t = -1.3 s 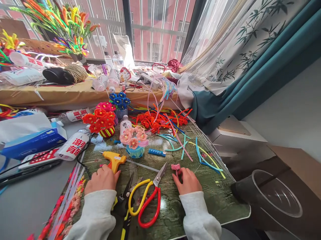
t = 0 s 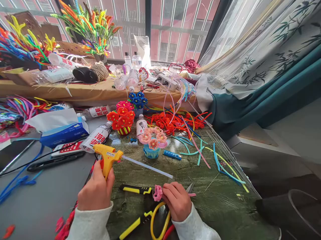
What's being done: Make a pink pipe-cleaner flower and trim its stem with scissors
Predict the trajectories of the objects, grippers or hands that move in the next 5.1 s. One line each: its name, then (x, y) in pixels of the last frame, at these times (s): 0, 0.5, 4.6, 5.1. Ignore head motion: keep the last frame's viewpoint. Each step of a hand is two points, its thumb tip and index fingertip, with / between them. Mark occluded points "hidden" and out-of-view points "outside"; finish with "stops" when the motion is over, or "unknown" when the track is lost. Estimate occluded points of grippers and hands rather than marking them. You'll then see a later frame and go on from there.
pink pipe-cleaner flower: (158, 193) (147, 216) (149, 172) (150, 172)
scissors with red and yellow handles: (173, 212) (182, 203) (188, 182) (188, 182)
left hand: (111, 168)/(101, 160) (107, 174)/(108, 180) unknown
right hand: (165, 194)/(160, 194) (157, 217)/(149, 212) (152, 174)/(145, 171) (151, 174)/(144, 172)

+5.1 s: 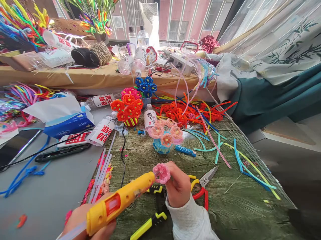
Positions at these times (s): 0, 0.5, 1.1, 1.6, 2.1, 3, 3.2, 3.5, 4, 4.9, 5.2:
pink pipe-cleaner flower: (162, 173) (223, 172) outside outside outside (192, 201) (187, 198) (186, 198) (188, 199) (185, 197) (184, 197)
yellow hot glue gun: hidden (129, 172) (147, 157) stops
small yellow pipe-cleaner piece: (266, 201) (266, 201) (266, 201) hidden hidden (182, 196) stops
right hand: (164, 177)/(155, 173) (218, 180)/(211, 171) outside outside outside (192, 206)/(179, 191) (184, 200)/(176, 187) (187, 204)/(175, 188) (189, 203)/(179, 191) (186, 201)/(175, 190) (185, 202)/(175, 191)

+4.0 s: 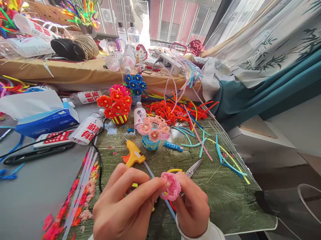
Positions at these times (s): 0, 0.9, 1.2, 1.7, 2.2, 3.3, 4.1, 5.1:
small yellow pipe-cleaner piece: (168, 183) (166, 183) (167, 184) (168, 186) (167, 191) (165, 190) (167, 190) hidden
left hand: (151, 187)/(164, 182) (150, 187)/(163, 184) (149, 186)/(161, 184) (151, 189)/(157, 183) (154, 190)/(160, 193) (151, 192)/(160, 197) (155, 191)/(162, 193) (166, 200)/(171, 199)
right hand: (172, 191)/(163, 181) (170, 189)/(159, 180) (168, 190)/(159, 181) (172, 191)/(162, 184) (170, 191)/(161, 187) (169, 193)/(161, 186) (169, 189)/(161, 184) (174, 192)/(165, 185)

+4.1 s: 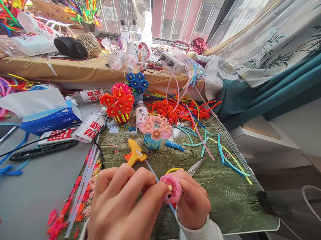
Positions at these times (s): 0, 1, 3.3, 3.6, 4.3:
pink pipe-cleaner flower: (171, 189) (176, 188) (166, 131) (166, 135) (196, 147)
left hand: (158, 189)/(165, 191) (169, 198)/(174, 197) unknown
right hand: (171, 187)/(163, 182) (177, 190)/(167, 183) (161, 139)/(162, 142) (163, 142)/(162, 149) (198, 155)/(184, 155)

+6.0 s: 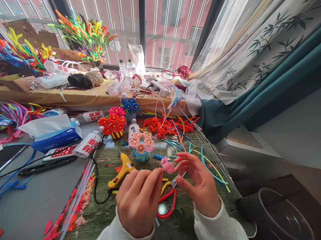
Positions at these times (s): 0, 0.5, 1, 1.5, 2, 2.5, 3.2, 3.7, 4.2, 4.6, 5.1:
pink pipe-cleaner flower: (168, 166) (161, 179) (162, 183) (167, 180) (167, 175) (182, 170) (166, 171) (166, 173) (171, 181) (164, 182) (162, 185)
left hand: (160, 174)/(162, 171) (150, 181)/(153, 184) (146, 184)/(148, 187) (157, 185)/(158, 182) (159, 182)/(160, 181) (174, 197)/(178, 186) (159, 185)/(161, 178) (158, 184)/(162, 181) (157, 188)/(166, 186) (153, 187)/(156, 185) (150, 189)/(152, 188)
right hand: (174, 178)/(179, 157) (171, 201)/(177, 186) (161, 190)/(164, 189) (170, 185)/(171, 189) (169, 181)/(170, 183) (180, 179)/(181, 176) (164, 181)/(166, 173) (163, 179)/(166, 175) (169, 188)/(172, 182) (168, 186)/(173, 183) (192, 188)/(195, 192)

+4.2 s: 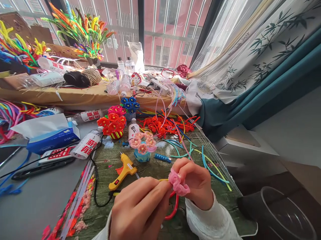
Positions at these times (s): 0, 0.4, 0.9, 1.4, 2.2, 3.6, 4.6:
pink pipe-cleaner flower: (178, 183) (171, 185) (169, 189) (162, 186) (159, 186) (158, 190) (147, 189)
small yellow pipe-cleaner piece: hidden (172, 181) (170, 183) (163, 181) (164, 182) (161, 186) (149, 185)
left hand: (164, 192)/(173, 189) (159, 191)/(164, 189) (156, 192)/(160, 192) (152, 192)/(154, 188) (146, 189)/(150, 186) (147, 192)/(148, 191) (141, 186)/(140, 186)
right hand: (176, 191)/(179, 185) (175, 190)/(181, 186) (204, 192)/(206, 196) (192, 183)/(207, 179) (171, 185)/(170, 185) (166, 198)/(167, 189) (254, 169)/(242, 186)

